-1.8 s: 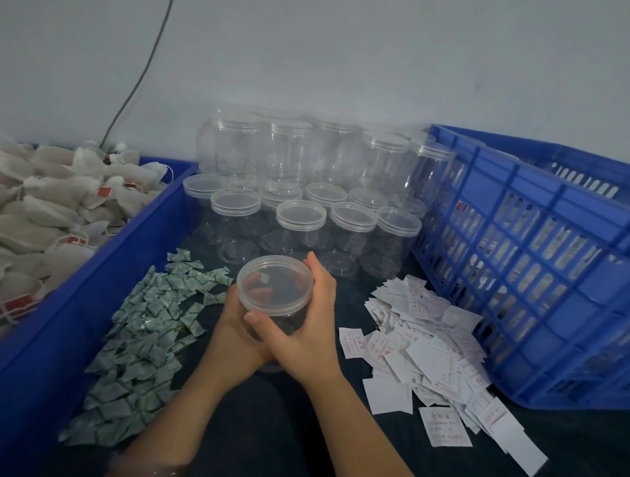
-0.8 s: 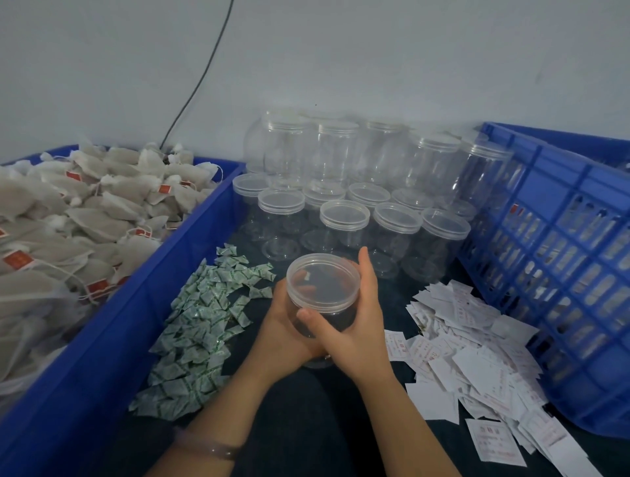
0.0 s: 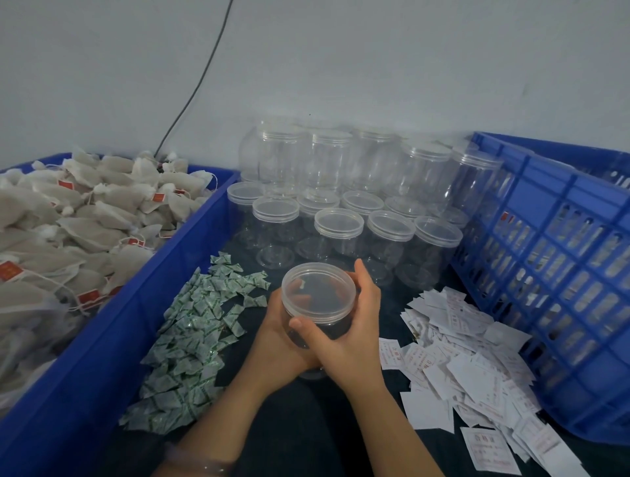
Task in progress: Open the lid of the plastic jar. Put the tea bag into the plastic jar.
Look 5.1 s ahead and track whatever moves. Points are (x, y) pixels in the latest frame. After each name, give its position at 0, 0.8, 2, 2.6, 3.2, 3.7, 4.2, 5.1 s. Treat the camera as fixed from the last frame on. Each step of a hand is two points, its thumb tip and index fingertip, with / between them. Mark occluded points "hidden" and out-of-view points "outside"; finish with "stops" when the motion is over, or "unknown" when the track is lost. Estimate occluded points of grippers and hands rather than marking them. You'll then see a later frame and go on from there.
clear plastic jar: (318, 327) (318, 326) (309, 321) (305, 322) (251, 298) (247, 318) (253, 327) (251, 319)
clear plastic lid: (318, 291) (319, 291) (401, 289) (352, 322) stops
white tea bag: hidden hidden hidden hidden hidden (137, 218) (256, 284) (255, 329)
left hand: (330, 347)/(308, 289) (334, 347)/(307, 287) (334, 354)/(300, 284) (292, 300)/(293, 283) (150, 242)/(165, 235) (137, 213)/(140, 221) (262, 271)/(273, 268) (151, 248)/(157, 258)
right hand: (293, 322)/(352, 258) (291, 322)/(358, 254) (369, 289)/(432, 264) (299, 329)/(317, 281) (218, 333)/(274, 250) (211, 352)/(267, 272) stops

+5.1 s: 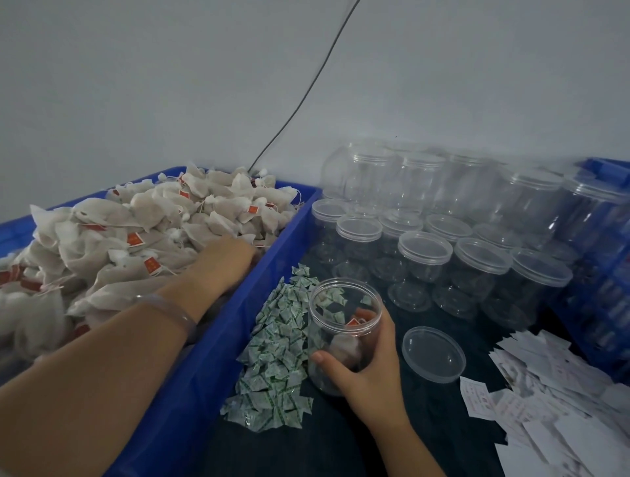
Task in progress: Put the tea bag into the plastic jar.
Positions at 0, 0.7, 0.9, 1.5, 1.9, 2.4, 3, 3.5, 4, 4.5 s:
white tea bag: hidden (248, 221) (260, 221) (346, 322) (342, 328) (341, 329) (341, 329) (334, 337) hidden hidden
white tea bag: hidden hidden hidden hidden hidden (219, 211) (273, 229) (336, 303) (340, 346) (344, 349)
left hand: (249, 255)/(251, 265) (235, 191)/(239, 204) (251, 190)/(263, 205) (352, 305)/(368, 289) (255, 240)/(265, 218) (243, 252)/(227, 247) (281, 218)/(268, 217) (350, 307)/(354, 289) (325, 238)/(331, 240) (224, 244)/(220, 244)

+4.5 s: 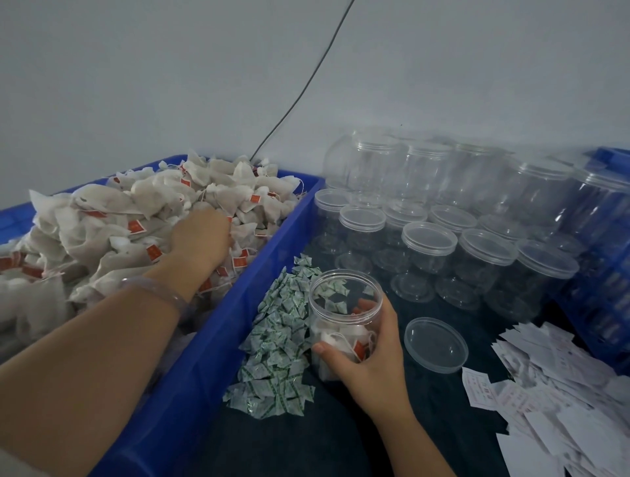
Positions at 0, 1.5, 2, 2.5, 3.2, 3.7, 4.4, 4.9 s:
clear plastic jar: (344, 328) (342, 332) (337, 328) (338, 328) (343, 333) (350, 322) (411, 333) (409, 337)
white tea bag: (346, 339) (338, 347) (335, 347) (336, 347) (338, 349) hidden hidden hidden
white tea bag: hidden (345, 301) (343, 312) (344, 311) (342, 325) hidden hidden hidden
white tea bag: hidden hidden hidden (254, 242) (354, 307) (354, 309) (417, 321) (413, 325)
left hand: (226, 233)/(222, 234) (358, 269)/(366, 271) (240, 250)/(249, 245) (249, 241)/(247, 243) (350, 299)/(365, 293) (326, 264)/(343, 272) (365, 307)/(389, 262) (348, 261)/(363, 253)
right hand: (313, 355)/(362, 282) (309, 354)/(357, 287) (307, 354)/(357, 285) (308, 354)/(359, 286) (308, 353)/(359, 288) (318, 344)/(371, 283) (386, 346)/(424, 297) (380, 352)/(428, 297)

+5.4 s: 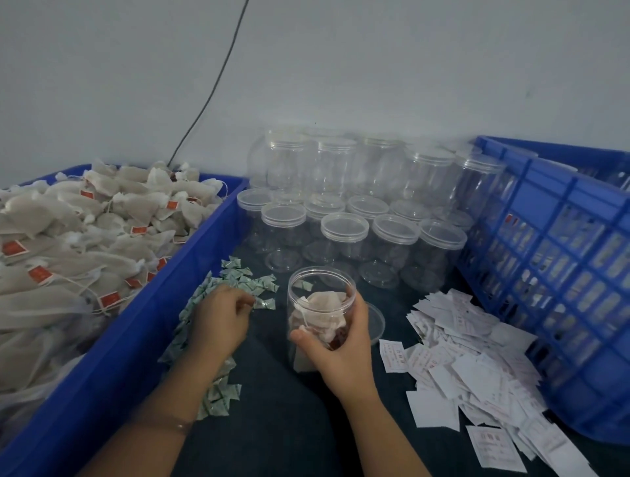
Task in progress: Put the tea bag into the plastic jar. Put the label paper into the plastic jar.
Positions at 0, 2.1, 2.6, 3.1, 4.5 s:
clear plastic jar: (320, 320) (325, 321) (395, 340) (440, 350) (384, 338)
white tea bag: (323, 308) (324, 316) (393, 331) (439, 341) (384, 329)
small green sachet: hidden (343, 296) (418, 310) (465, 319) (402, 316)
right hand: (291, 341)/(337, 282) (302, 338)/(346, 285) (391, 377)/(420, 298) (458, 402)/(470, 336) (403, 279)/(405, 280)

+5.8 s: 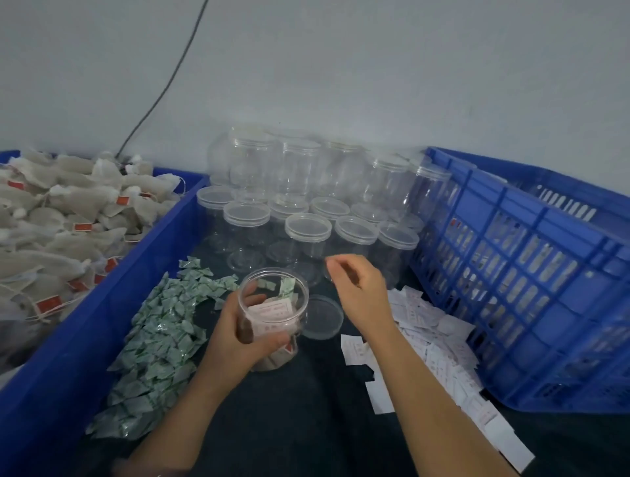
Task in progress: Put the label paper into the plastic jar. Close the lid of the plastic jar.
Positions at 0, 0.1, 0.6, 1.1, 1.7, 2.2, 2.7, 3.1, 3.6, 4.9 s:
clear plastic jar: (273, 320) (269, 318) (271, 314) (285, 326) (282, 331) (281, 333) (283, 331) (283, 332) stops
clear plastic lid: (320, 317) (320, 317) (322, 303) (305, 277) (281, 291) stops
white label paper: (272, 314) (268, 311) (267, 308) (278, 321) (269, 328) (269, 330) (271, 330) (271, 332) (270, 334) hidden
left hand: (287, 343)/(266, 284) (283, 335)/(261, 284) (286, 330)/(260, 282) (299, 342)/(276, 287) (296, 338)/(279, 289) (302, 337)/(281, 287) (300, 339)/(281, 288) (301, 339)/(282, 294) stops
right hand: (325, 260)/(319, 259) (325, 289)/(334, 281) (323, 303)/(335, 272) (288, 291)/(291, 266) (267, 312)/(244, 274) (256, 313)/(241, 279) (258, 313)/(238, 278) (248, 311)/(249, 265) (253, 313)/(241, 273) (252, 310)/(248, 275)

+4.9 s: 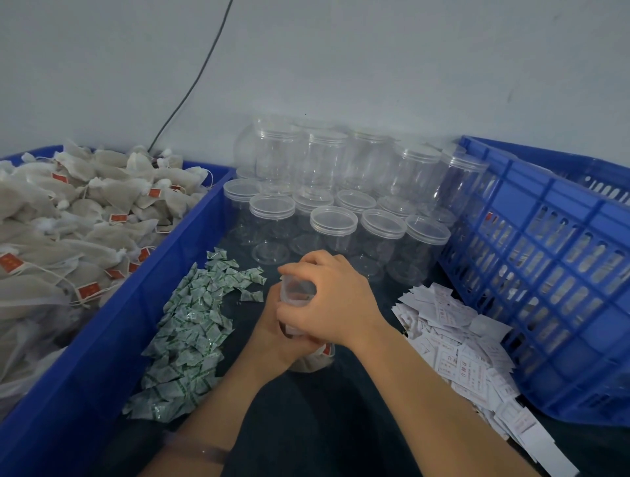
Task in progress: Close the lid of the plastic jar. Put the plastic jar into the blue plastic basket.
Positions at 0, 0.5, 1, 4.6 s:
clear plastic jar: (308, 330) (308, 332) (309, 331) (545, 181)
clear plastic lid: (306, 289) (302, 288) (300, 288) (547, 164)
left hand: (325, 337)/(306, 287) (327, 342)/(309, 292) (313, 336)/(318, 303) (530, 148)/(540, 156)
right hand: (278, 303)/(274, 267) (271, 295)/(282, 263) (275, 289)/(287, 263) (542, 198)/(554, 173)

